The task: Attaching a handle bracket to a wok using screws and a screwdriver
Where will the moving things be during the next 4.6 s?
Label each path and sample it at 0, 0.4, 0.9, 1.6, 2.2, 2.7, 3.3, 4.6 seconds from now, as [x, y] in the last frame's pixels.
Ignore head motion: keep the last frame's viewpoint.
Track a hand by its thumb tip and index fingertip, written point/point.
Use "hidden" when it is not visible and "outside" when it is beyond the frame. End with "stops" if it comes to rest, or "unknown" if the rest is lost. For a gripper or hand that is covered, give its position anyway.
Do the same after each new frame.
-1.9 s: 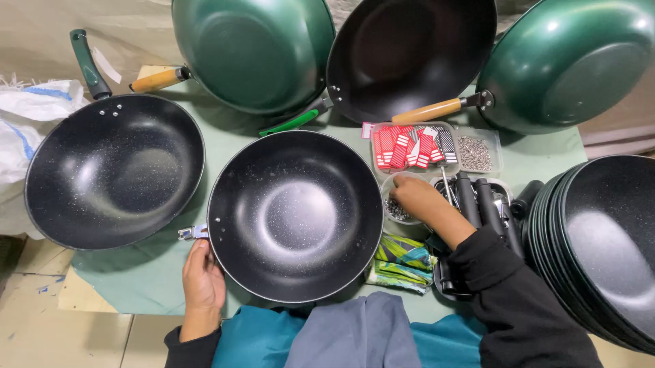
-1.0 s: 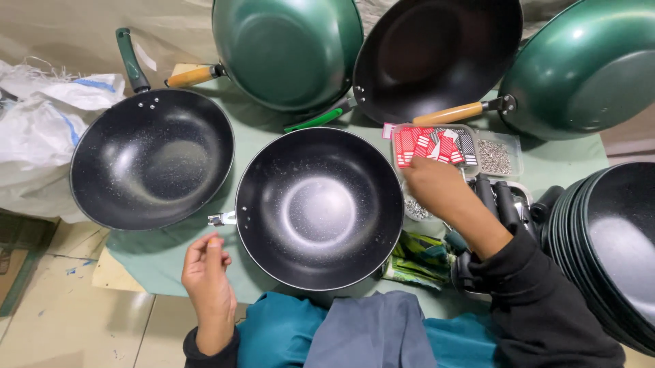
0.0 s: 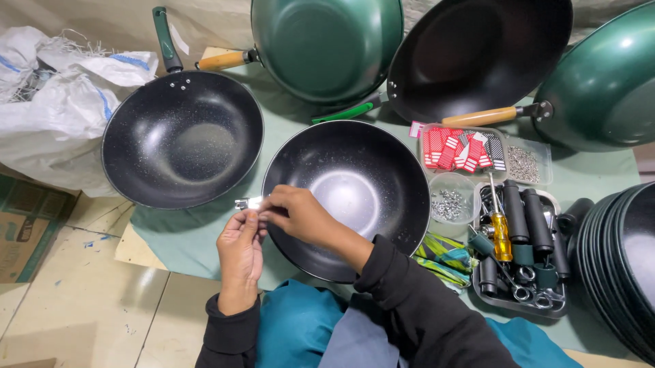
small silver screw: [260, 211] [279, 205] stops
left hand: [254, 213]/[253, 212] [258, 219]/[255, 216] [268, 210]/[263, 209] [275, 207]/[269, 205] [275, 210]/[270, 209] [273, 212]/[265, 212] stops
right hand: [262, 216]/[262, 212] [278, 205]/[279, 200] [279, 205]/[279, 203] stops

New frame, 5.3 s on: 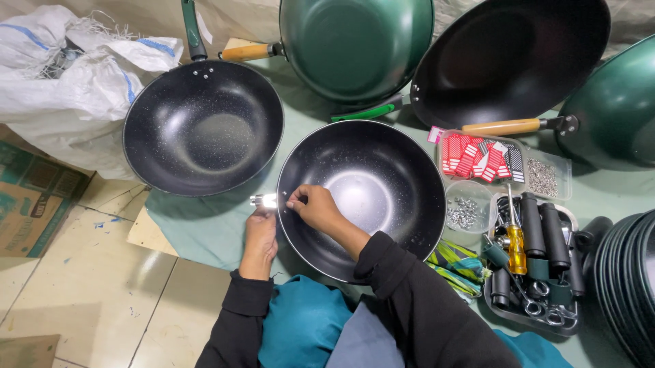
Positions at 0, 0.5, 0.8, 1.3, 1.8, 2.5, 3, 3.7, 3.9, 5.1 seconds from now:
green wok with black interior and bare metal bracket: [361, 201] [361, 201] [361, 201] [361, 199] [362, 202] [383, 168] [419, 180] stops
left hand: [279, 208]/[273, 207] [284, 206]/[277, 206] [286, 202]/[280, 204] [285, 204]/[286, 207] [289, 206]/[285, 209] [394, 144]/[395, 143] [476, 135]/[476, 128] [480, 142]/[487, 136] [479, 140]/[486, 138] [486, 140]/[484, 139]
right hand: [289, 202]/[292, 202] [289, 202]/[292, 202] [289, 202]/[291, 202] [271, 233]/[292, 199] [294, 243]/[293, 204] [387, 201]/[386, 164] [463, 188]/[461, 163] [477, 193]/[467, 161] [476, 194]/[465, 161] [470, 193]/[464, 163]

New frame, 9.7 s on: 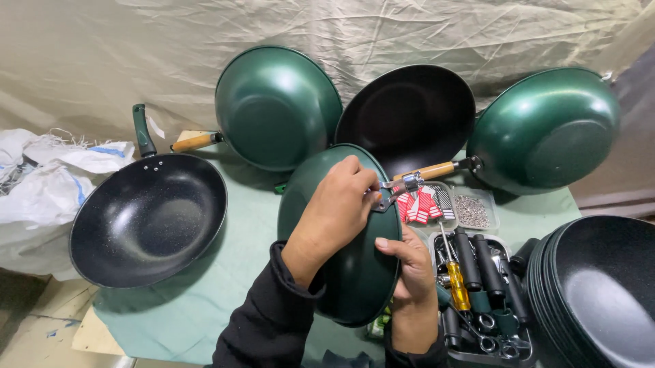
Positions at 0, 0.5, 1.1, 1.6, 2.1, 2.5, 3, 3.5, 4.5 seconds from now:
green wok with black interior and bare metal bracket: [341, 237] [339, 236] [324, 227] [299, 261] [297, 277] [297, 275] [301, 270] stops
left hand: [376, 194]/[372, 191] [371, 193]/[376, 196] [319, 190]/[322, 193] [226, 266]/[226, 262] [223, 302]/[222, 301] [216, 302]/[225, 311] [218, 308]/[226, 307] [391, 251]/[390, 249] [405, 228]/[402, 229]
right hand: [378, 244]/[373, 218] [375, 245]/[370, 223] [330, 256]/[330, 227] [252, 312]/[223, 271] [235, 339]/[229, 293] [223, 330]/[232, 289] [343, 255]/[337, 251] [401, 245]/[400, 245] [403, 252]/[405, 247]

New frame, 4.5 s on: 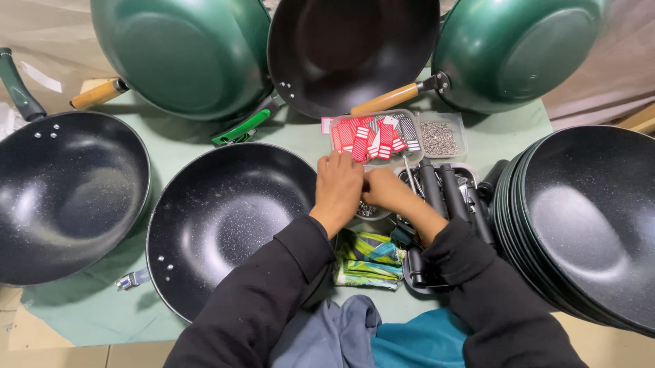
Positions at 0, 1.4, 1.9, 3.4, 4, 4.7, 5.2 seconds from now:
small silver screw: hidden [348, 151] [266, 177] [188, 265] [181, 270] [184, 269] [180, 273]
left hand: [358, 171]/[356, 172] [346, 152]/[345, 149] [206, 192]/[202, 187] [180, 270]/[180, 272] [177, 273]/[175, 273] [184, 270]/[180, 270] [187, 270]/[185, 273]
right hand: [362, 195]/[364, 189] [347, 150]/[349, 146] [270, 181]/[269, 174] [188, 267]/[189, 261] [181, 268]/[181, 265] [186, 269]/[187, 263] [182, 273]/[181, 268]

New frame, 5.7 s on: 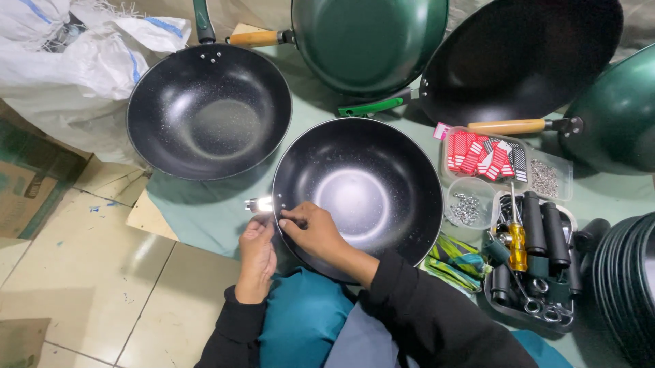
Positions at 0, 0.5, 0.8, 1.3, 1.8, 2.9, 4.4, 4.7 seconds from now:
green wok with black interior and bare metal bracket: [357, 201] [357, 201] [357, 201] [357, 201] [358, 202] [392, 164] [387, 185] [388, 184]
left hand: [274, 215]/[268, 216] [273, 216]/[272, 218] [271, 217]/[269, 216] [272, 214]/[270, 217] [275, 215]/[275, 218] [452, 135]/[446, 132] [454, 171]/[450, 168] [457, 173]/[451, 169]
right hand: [284, 223]/[282, 212] [280, 239]/[282, 211] [279, 237]/[282, 210] [275, 247]/[282, 209] [287, 243]/[286, 208] [429, 181]/[433, 158] [449, 188]/[445, 177] [451, 187]/[445, 177]

